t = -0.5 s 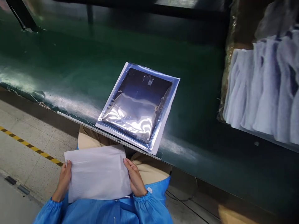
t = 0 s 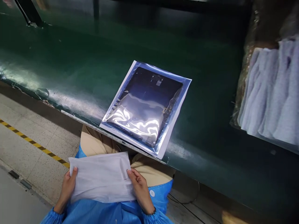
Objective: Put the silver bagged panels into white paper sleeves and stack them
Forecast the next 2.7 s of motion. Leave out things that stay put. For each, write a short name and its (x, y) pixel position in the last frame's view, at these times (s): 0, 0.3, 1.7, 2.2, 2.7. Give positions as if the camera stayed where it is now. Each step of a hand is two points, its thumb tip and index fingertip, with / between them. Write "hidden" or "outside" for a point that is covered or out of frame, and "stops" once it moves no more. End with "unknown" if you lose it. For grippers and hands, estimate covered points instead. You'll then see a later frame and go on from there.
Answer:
white paper sleeve with panel inside: (101, 178) (101, 176) (91, 169) hidden hidden
left hand: (79, 167)/(79, 171) (82, 181)/(83, 175) (70, 174)/(72, 168) unknown
right hand: (127, 171)/(123, 170) (127, 185)/(127, 167) (111, 175)/(107, 161) unknown

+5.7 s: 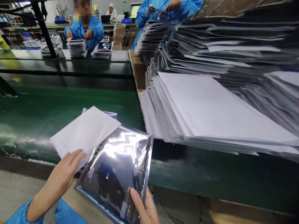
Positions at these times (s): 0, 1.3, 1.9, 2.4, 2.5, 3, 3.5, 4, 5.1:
silver bagged panel: hidden (112, 167) (113, 161) (75, 203) (65, 222) outside outside outside outside
white paper sleeve: (85, 134) (80, 140) (83, 139) (46, 171) (41, 177) (76, 196) (82, 209) (79, 203) (85, 223)
left hand: (71, 167)/(85, 157) (71, 182)/(74, 184) (77, 187)/(77, 188) (29, 205)/(31, 195) (22, 217)/(27, 203) (55, 204)/(58, 204) outside (52, 197)/(56, 199) outside

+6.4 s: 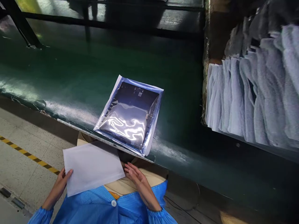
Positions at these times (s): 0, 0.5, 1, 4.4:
white paper sleeve: (93, 167) (70, 164) hidden outside
silver bagged panel: (130, 115) (130, 115) (130, 115) (127, 149)
white paper sleeve: (149, 144) (149, 144) (149, 144) (97, 104)
right hand: (128, 170)/(125, 162) (99, 203)/(96, 177) unknown

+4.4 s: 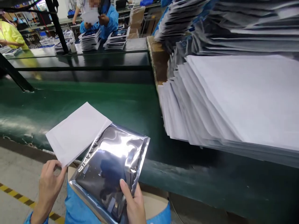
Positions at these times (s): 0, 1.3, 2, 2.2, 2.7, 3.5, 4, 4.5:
silver bagged panel: (111, 171) (118, 164) (85, 205) outside outside outside outside outside
white paper sleeve: (77, 133) (87, 135) (64, 167) (79, 182) (89, 182) (87, 189) (90, 195) (88, 194)
left hand: (65, 164)/(63, 166) (81, 194)/(84, 197) (50, 193)/(56, 189) (55, 203)/(61, 195) (68, 197)/(72, 195) (64, 196)/(70, 199) (67, 205)/(70, 204) (70, 210)/(72, 212)
right hand: (123, 179)/(124, 170) (121, 177)/(126, 167) (138, 217)/(130, 206) (134, 198)/(126, 191) (120, 198)/(121, 197) (109, 213)/(112, 203) (112, 221)/(113, 214) (116, 186)/(114, 188)

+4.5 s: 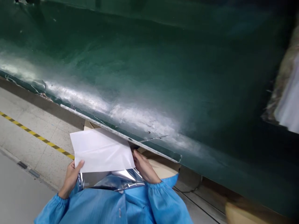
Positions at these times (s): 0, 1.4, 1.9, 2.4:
silver bagged panel: (112, 179) (111, 171) hidden hidden
left hand: (85, 160)/(85, 160) (86, 171)/(78, 157) (84, 164)/(84, 156) (85, 143)/(85, 140)
right hand: (134, 150)/(128, 150) (125, 164)/(126, 161) (136, 162)/(139, 158) (145, 154)/(138, 156)

